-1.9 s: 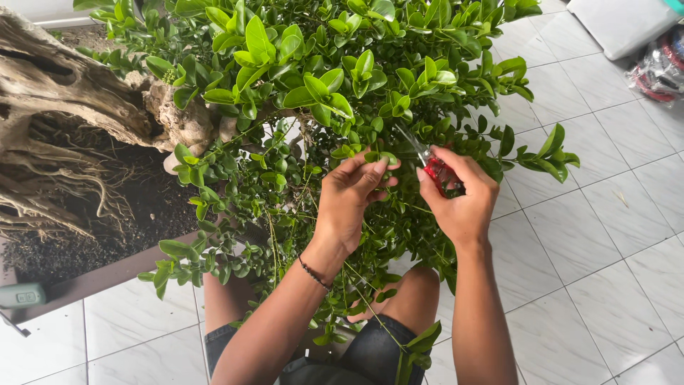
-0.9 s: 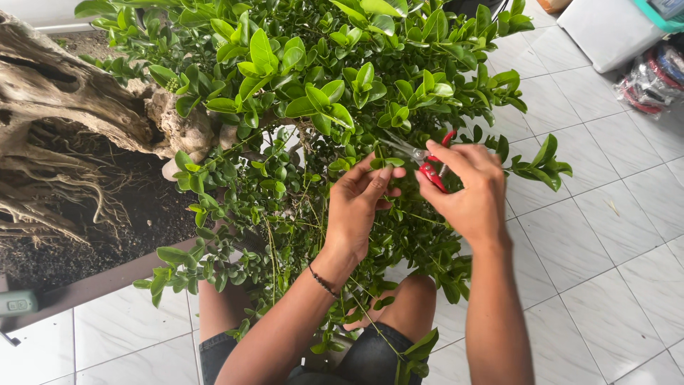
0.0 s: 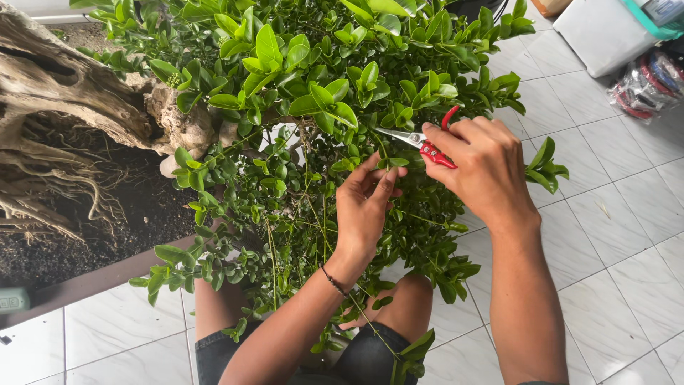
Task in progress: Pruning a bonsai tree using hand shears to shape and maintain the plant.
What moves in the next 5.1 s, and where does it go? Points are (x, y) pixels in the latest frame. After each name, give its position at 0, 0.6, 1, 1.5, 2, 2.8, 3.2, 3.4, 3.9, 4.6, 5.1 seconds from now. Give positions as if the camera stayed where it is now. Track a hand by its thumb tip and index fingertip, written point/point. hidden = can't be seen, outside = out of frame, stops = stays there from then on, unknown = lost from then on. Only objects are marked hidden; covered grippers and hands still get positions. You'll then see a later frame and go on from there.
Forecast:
red-handled pruning shears: (423, 143) (416, 149) (413, 159) (406, 169) (404, 168) (414, 136) (414, 136) (413, 136) (418, 140) (417, 143) (411, 138)
right hand: (428, 148)/(426, 137) (413, 157)/(411, 136) (408, 172)/(414, 153) (393, 173)/(398, 163) (391, 168)/(398, 157) (418, 143)/(410, 125) (418, 142)/(410, 119) (417, 143)/(411, 121) (417, 148)/(418, 128) (422, 147)/(414, 131) (416, 120)/(409, 127)

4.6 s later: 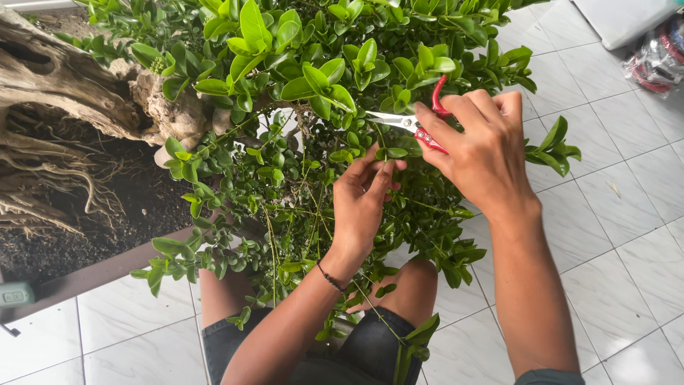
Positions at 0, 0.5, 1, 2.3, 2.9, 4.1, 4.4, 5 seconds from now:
red-handled pruning shears: (419, 126) (412, 121) (423, 122) (427, 129) (425, 124) (427, 127) (441, 151) (439, 149)
right hand: (424, 130)/(416, 113) (417, 102)/(410, 109) (420, 135)/(423, 102) (427, 145)/(424, 118) (421, 139)/(420, 113) (426, 140)/(423, 117) (441, 166)/(436, 134) (440, 161)/(432, 135)

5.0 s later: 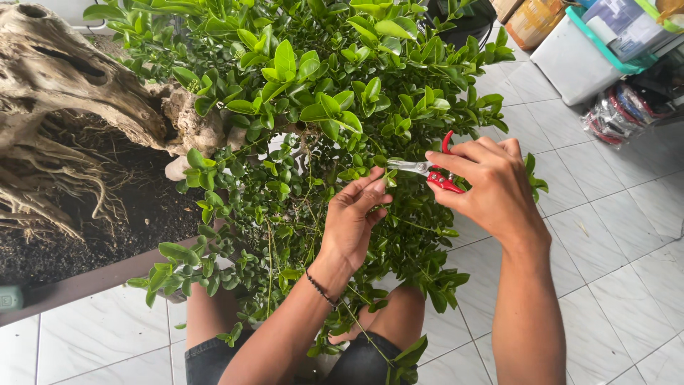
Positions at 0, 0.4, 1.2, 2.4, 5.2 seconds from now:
red-handled pruning shears: (432, 171) (433, 173) (403, 200) (413, 178) (403, 319)
left hand: (383, 188)/(384, 178) (382, 186)/(382, 176) (376, 188)/(373, 168) (368, 149)/(370, 143) unknown
right hand: (433, 182)/(427, 158) (435, 183)/(427, 165) (389, 205)/(402, 186) (413, 190)/(411, 181) (396, 321)/(408, 316)

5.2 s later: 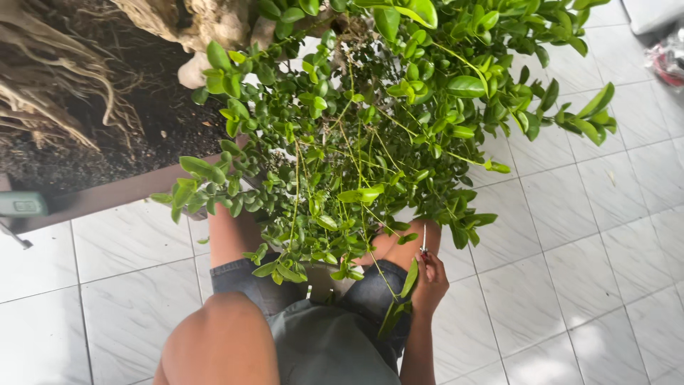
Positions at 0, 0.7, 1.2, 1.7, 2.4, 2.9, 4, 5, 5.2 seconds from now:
red-handled pruning shears: (424, 253) (424, 255) (430, 255) (433, 255) (437, 257) (495, 219) (446, 139) (458, 137) (456, 136)
right hand: (417, 255)/(429, 251) (418, 257)/(429, 253) (423, 258)/(430, 255) (425, 259)/(434, 253) (431, 261)/(437, 256) (482, 223)/(509, 211) (436, 144)/(461, 124) (449, 143)/(471, 123) (448, 141)/(470, 123)

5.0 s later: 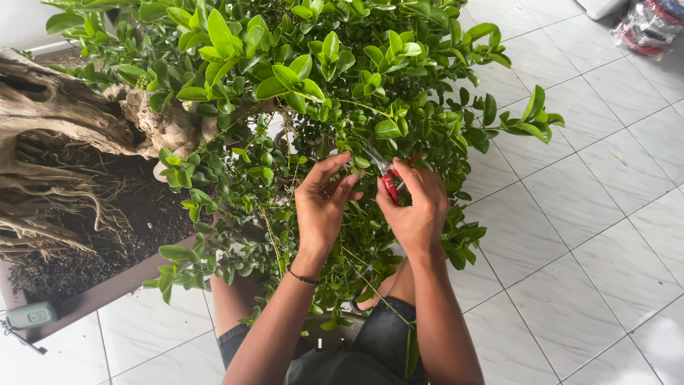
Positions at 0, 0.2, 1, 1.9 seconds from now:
red-handled pruning shears: (389, 174) (388, 173) (401, 174) (406, 153)
left hand: (352, 179)/(349, 154) (352, 179)/(349, 154) (355, 183)/(358, 164) (352, 186)/(358, 166)
right hand: (384, 180)/(395, 160) (384, 179)/(395, 160) (398, 181)/(409, 162) (403, 160)/(409, 141)

